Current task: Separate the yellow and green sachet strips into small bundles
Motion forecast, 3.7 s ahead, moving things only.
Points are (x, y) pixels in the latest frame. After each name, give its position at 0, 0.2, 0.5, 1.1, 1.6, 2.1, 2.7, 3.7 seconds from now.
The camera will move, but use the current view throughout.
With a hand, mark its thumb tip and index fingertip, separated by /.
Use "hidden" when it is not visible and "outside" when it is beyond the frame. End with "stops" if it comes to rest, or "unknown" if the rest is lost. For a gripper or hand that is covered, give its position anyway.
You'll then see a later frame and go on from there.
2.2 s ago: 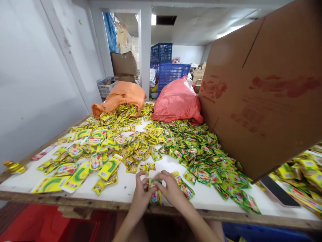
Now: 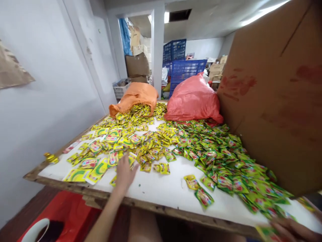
yellow-green pouch: (130, 160) (132, 159) (137, 169) (165, 190) (172, 189) (181, 193) (183, 196) (181, 192)
bunch of green and yellow sachets: (204, 198) (204, 198) (205, 198) (195, 180) (192, 182) (189, 186) (196, 175) (182, 179)
left hand: (140, 166)/(134, 156) (131, 163)/(125, 153) (136, 166)/(128, 157) (156, 180)/(161, 176) (165, 179)/(166, 176) (183, 192)/(182, 181) (189, 195)/(186, 191) (187, 193)/(184, 189)

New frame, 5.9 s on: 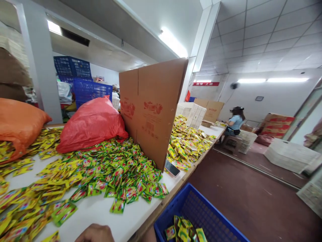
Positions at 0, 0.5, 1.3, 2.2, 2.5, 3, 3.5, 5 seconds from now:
bunch of green and yellow sachets: hidden hidden (47, 226) (51, 220) (52, 229) outside outside hidden

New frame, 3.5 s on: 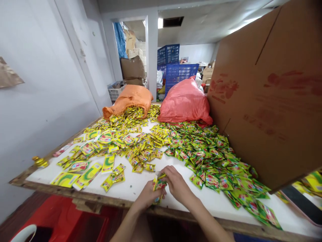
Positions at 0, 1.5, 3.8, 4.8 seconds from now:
yellow-green pouch: (109, 163) (109, 163) (110, 160) (143, 181)
left hand: (166, 190)/(166, 191) (165, 188)/(165, 185) (112, 163)/(105, 159) (142, 174)/(143, 173)
right hand: (166, 178)/(159, 178) (170, 184)/(167, 182) (195, 202)/(193, 198) (171, 171)/(169, 167)

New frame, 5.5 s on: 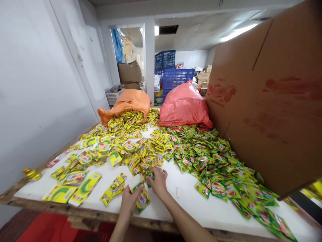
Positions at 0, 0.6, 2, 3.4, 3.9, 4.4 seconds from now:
yellow-green pouch: (141, 197) (154, 200) (163, 204) (167, 208) stops
bunch of green and yellow sachets: (149, 177) (165, 190) (182, 213) (167, 180) (168, 186) (169, 186)
left hand: (143, 184)/(141, 179) (159, 196)/(159, 188) (167, 199)/(168, 190) (175, 203)/(172, 197) (174, 202)/(171, 192) (174, 202)/(172, 195)
right hand: (149, 176)/(150, 174) (166, 189)/(166, 188) (179, 209)/(180, 209) (168, 186)/(165, 177) (169, 192)/(166, 189) (169, 185)/(167, 187)

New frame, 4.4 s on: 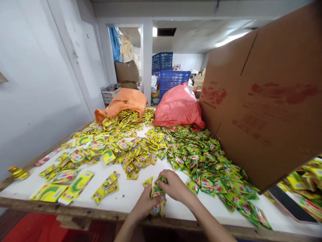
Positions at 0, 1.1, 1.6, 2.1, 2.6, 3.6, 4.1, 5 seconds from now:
yellow-green pouch: (109, 156) (109, 156) (109, 156) (109, 156) (109, 156) (109, 156) (109, 155) (119, 182)
left hand: (165, 197)/(163, 192) (162, 199)/(161, 186) (157, 193)/(153, 183) (153, 193)/(154, 185) (154, 189)/(155, 189) (154, 195)/(157, 192) (115, 155)/(109, 151) (122, 183)/(122, 175)
right hand: (160, 182)/(159, 184) (153, 194)/(156, 197) (164, 192)/(162, 187) (161, 189)/(158, 184) (160, 189)/(157, 189) (157, 195)/(155, 193) unknown

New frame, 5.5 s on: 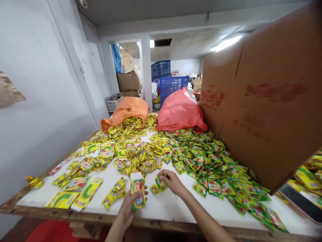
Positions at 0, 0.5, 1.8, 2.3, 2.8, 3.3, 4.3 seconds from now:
yellow-green pouch: (138, 192) (147, 197) (158, 200) (154, 196) (164, 196) (171, 197) (168, 204)
small yellow sachet: (155, 189) (156, 200) hidden hidden hidden hidden hidden
bunch of green sachets: (161, 182) (157, 193) (169, 206) (166, 209) (169, 184) (171, 184) hidden
left hand: (144, 190)/(144, 186) (153, 194)/(153, 188) (163, 210)/(164, 203) (161, 201)/(157, 202) (171, 204)/(167, 204) (178, 200)/(177, 196) (167, 196)/(166, 196)
right hand: (161, 177)/(158, 177) (157, 195)/(157, 189) (172, 209)/(172, 206) (174, 217)/(166, 207) (172, 185)/(170, 181) (177, 184)/(171, 178) (170, 192)/(168, 198)

